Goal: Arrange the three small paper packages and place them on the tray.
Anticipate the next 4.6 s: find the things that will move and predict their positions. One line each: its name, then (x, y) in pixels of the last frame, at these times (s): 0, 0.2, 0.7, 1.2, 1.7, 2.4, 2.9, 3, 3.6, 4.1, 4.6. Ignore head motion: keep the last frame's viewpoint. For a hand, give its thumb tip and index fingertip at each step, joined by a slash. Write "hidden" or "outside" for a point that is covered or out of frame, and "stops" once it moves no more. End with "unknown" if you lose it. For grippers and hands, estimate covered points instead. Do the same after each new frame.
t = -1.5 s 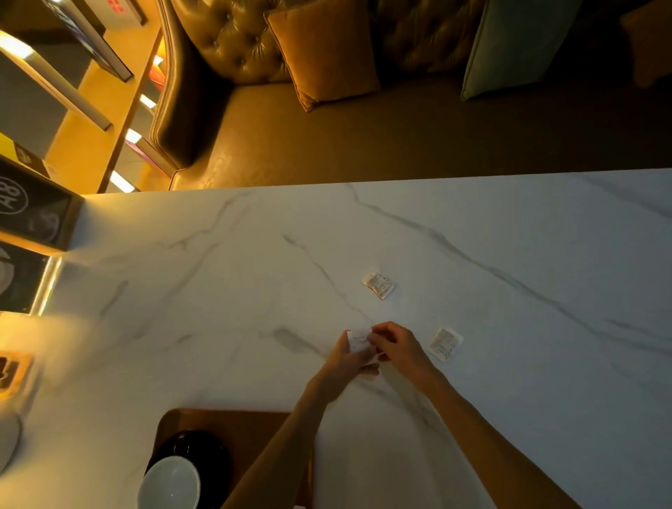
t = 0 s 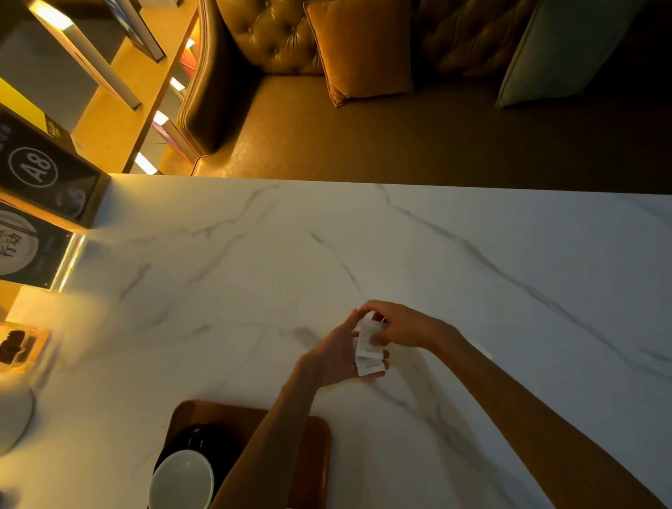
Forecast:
small white paper packet: (370, 363) (374, 362) (394, 381) (382, 383) (334, 426) (236, 351) (290, 303) (293, 299) (290, 303) (253, 390) outside
small white paper packet: (369, 331) (367, 328) (386, 359) hidden hidden hidden hidden hidden hidden hidden hidden
small white paper packet: (479, 358) (479, 358) (479, 358) (466, 365) (364, 427) (230, 358) hidden hidden hidden hidden hidden
left hand: (361, 311)/(389, 335) (379, 326)/(389, 339) (394, 353)/(408, 355) (379, 362)/(390, 363) (338, 403)/(344, 406) (225, 338)/(244, 330) (276, 303)/(283, 295) (281, 303)/(286, 294) (287, 307)/(289, 297) (244, 385)/(253, 370) outside
right hand: (378, 339)/(357, 318) (369, 331)/(361, 314) (398, 356)/(393, 337) (467, 363)/(463, 355) (368, 411)/(379, 410) (250, 358)/(258, 337) (297, 304)/(301, 296) (302, 304)/(303, 295) (300, 306)/(299, 289) (272, 384)/(271, 359) outside

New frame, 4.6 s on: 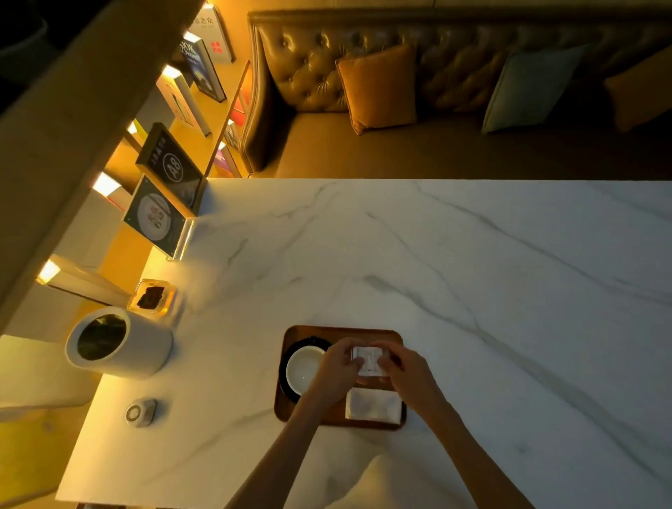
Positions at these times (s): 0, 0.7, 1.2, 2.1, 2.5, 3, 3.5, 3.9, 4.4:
small white paper packet: (370, 361) (383, 383) (381, 351) (376, 354) stops
left hand: (360, 357)/(365, 345) (373, 382)/(370, 372) (369, 351)/(371, 347) (360, 352)/(360, 350) stops
right hand: (380, 355)/(374, 346) (397, 384)/(393, 375) (396, 354)/(395, 348) (390, 352)/(392, 354) (389, 351)/(392, 352) (394, 352)/(393, 354) (393, 353)/(392, 353) stops

